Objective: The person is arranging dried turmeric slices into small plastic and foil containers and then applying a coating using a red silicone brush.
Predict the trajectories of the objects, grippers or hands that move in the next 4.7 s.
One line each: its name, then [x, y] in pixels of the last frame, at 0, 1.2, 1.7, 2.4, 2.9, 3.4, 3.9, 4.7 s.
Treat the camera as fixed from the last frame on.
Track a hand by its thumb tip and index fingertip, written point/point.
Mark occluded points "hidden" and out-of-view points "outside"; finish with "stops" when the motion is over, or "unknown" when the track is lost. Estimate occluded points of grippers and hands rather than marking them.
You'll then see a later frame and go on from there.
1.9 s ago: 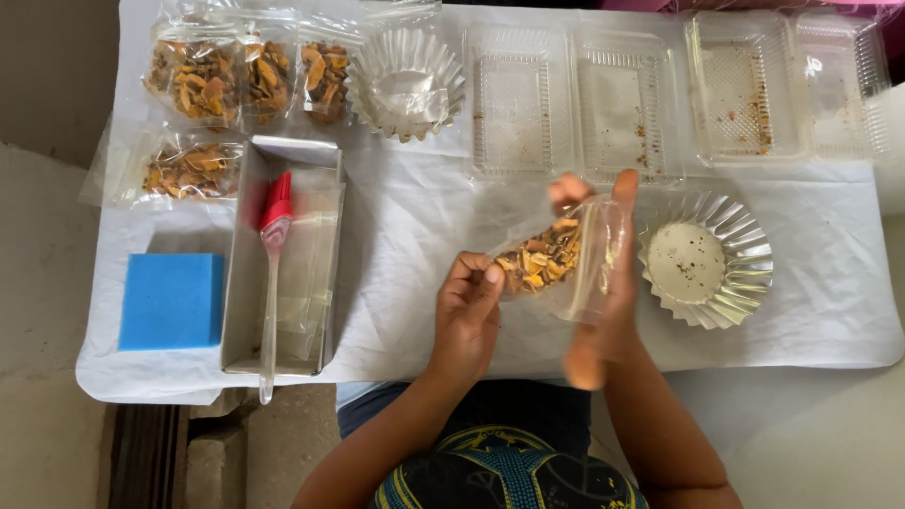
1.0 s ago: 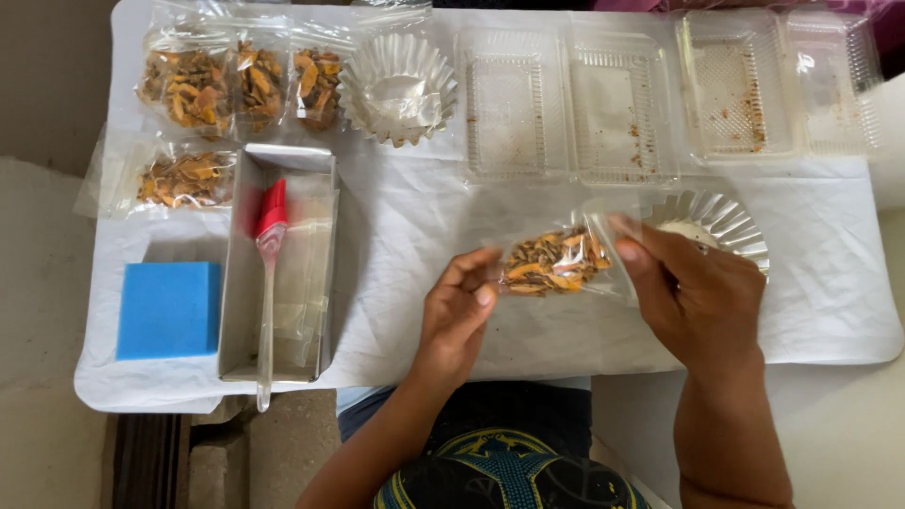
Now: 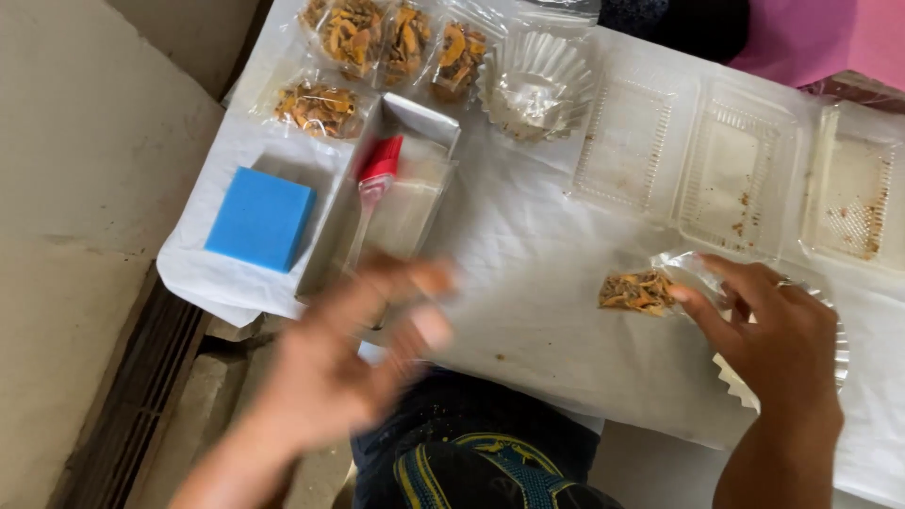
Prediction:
clear zip bag of turmeric slices: [643, 290] [501, 189] hidden hidden hidden [415, 44] stops
open plastic clamshell with turmeric slices: hidden outside outside outside outside [582, 289] [577, 318] [586, 299]
left hand: [434, 316]/[443, 276] [461, 134]/[483, 146] unknown
right hand: [674, 290]/[699, 261] [612, 284]/[631, 218] [575, 212]/[577, 166] [420, 16]/outside [469, 65]/[462, 13] [728, 387]/[740, 343] [687, 393]/[693, 364] [711, 379]/[726, 357]

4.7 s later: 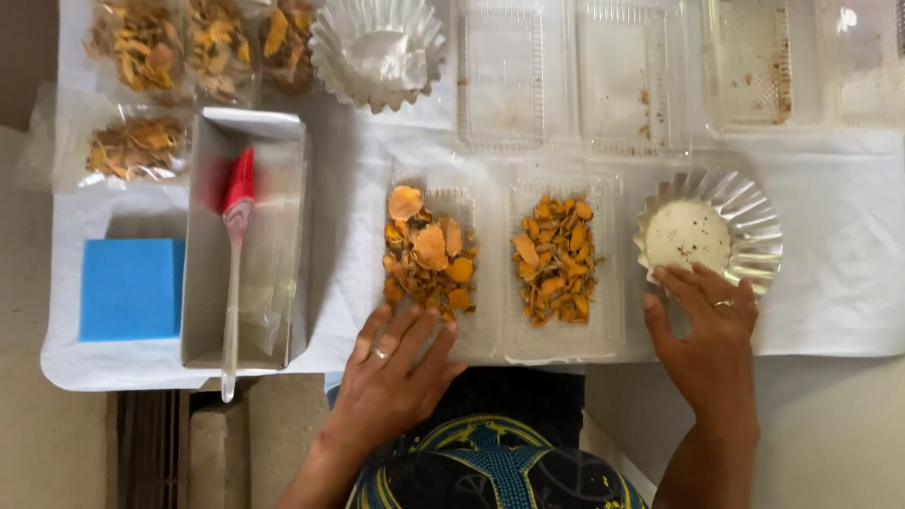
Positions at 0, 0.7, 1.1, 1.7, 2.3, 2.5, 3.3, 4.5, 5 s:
open plastic clamshell with turmeric slices: [498, 263] [465, 248] [466, 235] stops
empty clear plastic clamshell: [573, 73] [573, 73] [573, 73] [573, 73] [563, 49] [567, 43] [607, 41] hidden hidden
empty clear plastic clamshell with crumbs: [813, 61] [813, 61] [813, 61] [811, 50] [643, 37] [590, 30] [610, 30] hidden hidden
fluted metal tart tin: [706, 238] [681, 242] [706, 230] stops
left hand: [468, 361]/[453, 325] [440, 349]/[423, 324] [396, 290]/[391, 274] [529, 143]/[570, 122] [500, 38]/[501, 26] [490, 3]/outside outside unknown
right hand: [651, 299]/[660, 273] [650, 294]/[666, 265] [787, 199]/[799, 199] [804, 130]/[803, 100] [637, 112]/[642, 96] [566, 136]/[570, 72] [726, 60]/[744, 55] outside [803, 208]/[842, 134]

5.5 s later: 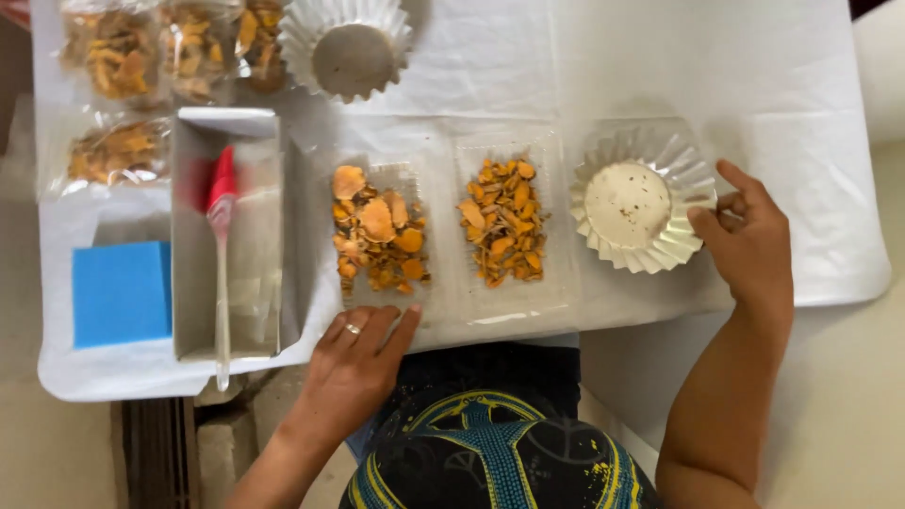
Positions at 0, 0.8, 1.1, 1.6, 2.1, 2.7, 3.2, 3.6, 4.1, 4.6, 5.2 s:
red silicone brush with clear handle: [222, 247] [222, 247] [222, 247] [222, 247] [222, 247] [195, 240] [224, 230] [159, 408] [390, 270] [455, 272] [453, 313]
left hand: [389, 328]/[416, 312] [352, 354]/[352, 340] [231, 320]/[198, 306] [233, 271]/[252, 301] [243, 259]/[246, 299] [173, 281]/[165, 268] [212, 306]/[195, 289] outside [361, 330]/[378, 308] [485, 252]/[470, 239] [484, 289]/[480, 268]
right hand: [697, 211]/[721, 163] [686, 207]/[710, 172] [586, 256]/[586, 224] [568, 270]/[563, 236] [564, 275]/[557, 244] [582, 262]/[582, 224] [560, 250]/[551, 221] [558, 202]/[546, 170] [510, 194]/[515, 193] [531, 189]/[517, 172] [541, 182]/[542, 157]

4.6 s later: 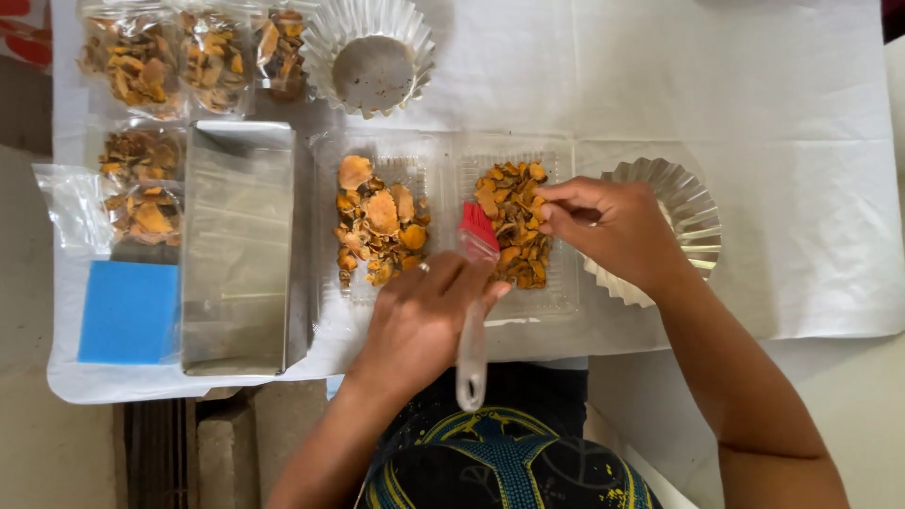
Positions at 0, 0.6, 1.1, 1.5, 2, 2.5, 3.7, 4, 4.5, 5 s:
red silicone brush with clear handle: [475, 300] [475, 344] [474, 339] [395, 332] [399, 336] [460, 342] [375, 338] [379, 336] [454, 349] [428, 345]
long dried turmeric slice: [540, 205] [552, 207] [609, 208] [615, 222] [622, 237] stops
curved dried turmeric slice: hidden hidden hidden hidden [505, 231] [551, 226] [646, 205] stops
pale dried turmeric slice: hidden hidden hidden hidden hidden hidden hidden hidden [545, 220] [645, 228]
left hand: [507, 281]/[492, 267] [506, 322]/[502, 299] [496, 303]/[491, 293] [411, 320]/[415, 302] [421, 319]/[431, 301] [476, 323]/[486, 322] [394, 319]/[406, 295] [401, 317]/[412, 296] [473, 325]/[471, 318] [447, 325]/[446, 329]
right hand: [553, 214]/[539, 196] [565, 210]/[567, 185] [616, 213]/[617, 203] [619, 214]/[617, 204] [512, 237]/[505, 238] [553, 242]/[554, 230] [500, 226]/[493, 223] [497, 232]/[498, 230] [552, 219]/[559, 205] [653, 230]/[646, 224]

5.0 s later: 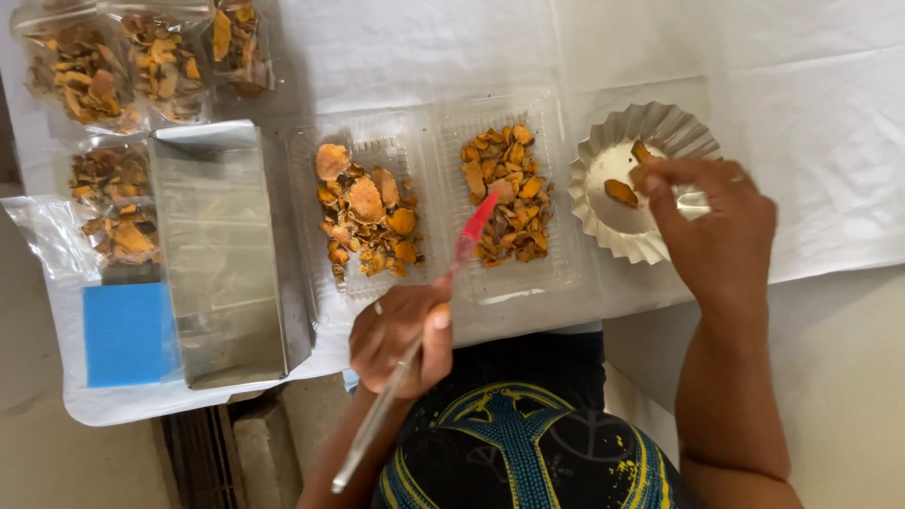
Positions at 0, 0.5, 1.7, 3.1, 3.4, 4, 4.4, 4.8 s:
red silicone brush with clear handle: [421, 332] [377, 335] [369, 326] [403, 314] [396, 320] [423, 308] [447, 316] [400, 319]
pale dried turmeric slice: [641, 178] [621, 219] stops
left hand: [441, 308]/[442, 312] [395, 311]/[404, 296] [379, 311]/[388, 298] [416, 297]/[427, 286] [412, 297]/[423, 273] [432, 300]/[444, 277] [466, 287]/[475, 282] [419, 301]/[425, 272]
right hand: [651, 179]/[644, 173] [498, 192]/[502, 189] [570, 172]/[575, 144] [644, 175]/[649, 149] [511, 190]/[514, 188] [520, 211]/[513, 170] [543, 196]/[541, 168] [619, 189]/[616, 166]

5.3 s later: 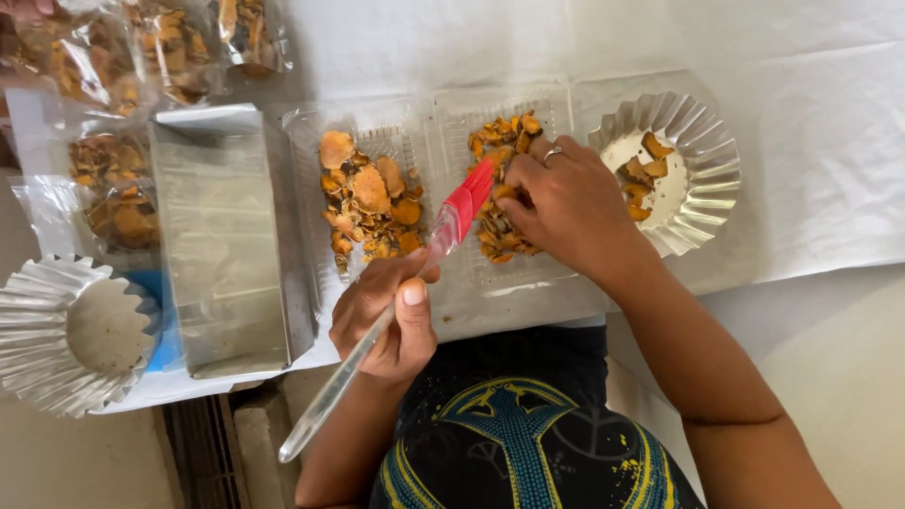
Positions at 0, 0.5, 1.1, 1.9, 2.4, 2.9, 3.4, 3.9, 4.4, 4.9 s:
red silicone brush with clear handle: [393, 304] [430, 339] [378, 307] [451, 309] [405, 322] [371, 326] [465, 304] [413, 311] [387, 319] [455, 307]
oval dried turmeric slice: hidden [549, 175] [631, 172] hidden hidden hidden hidden hidden hidden hidden
small dried turmeric slice: hidden hidden hidden [538, 165] [641, 200] hidden hidden hidden hidden hidden
left hand: [414, 280]/[426, 257] [460, 308]/[467, 298] [393, 288]/[400, 264] [470, 280]/[476, 277] [422, 314]/[432, 292] [392, 306]/[392, 286] [484, 286]/[484, 274] [433, 295]/[441, 289] [406, 303]/[404, 278] [473, 301]/[474, 278]
right hand: [502, 202]/[519, 188] [565, 181]/[565, 178] [621, 174]/[634, 188] [552, 177]/[545, 157] [654, 193]/[648, 186] [554, 195]/[552, 185] [550, 193]/[543, 183] [657, 169]/[661, 166] [541, 153]/[523, 147] [535, 195]/[535, 182]

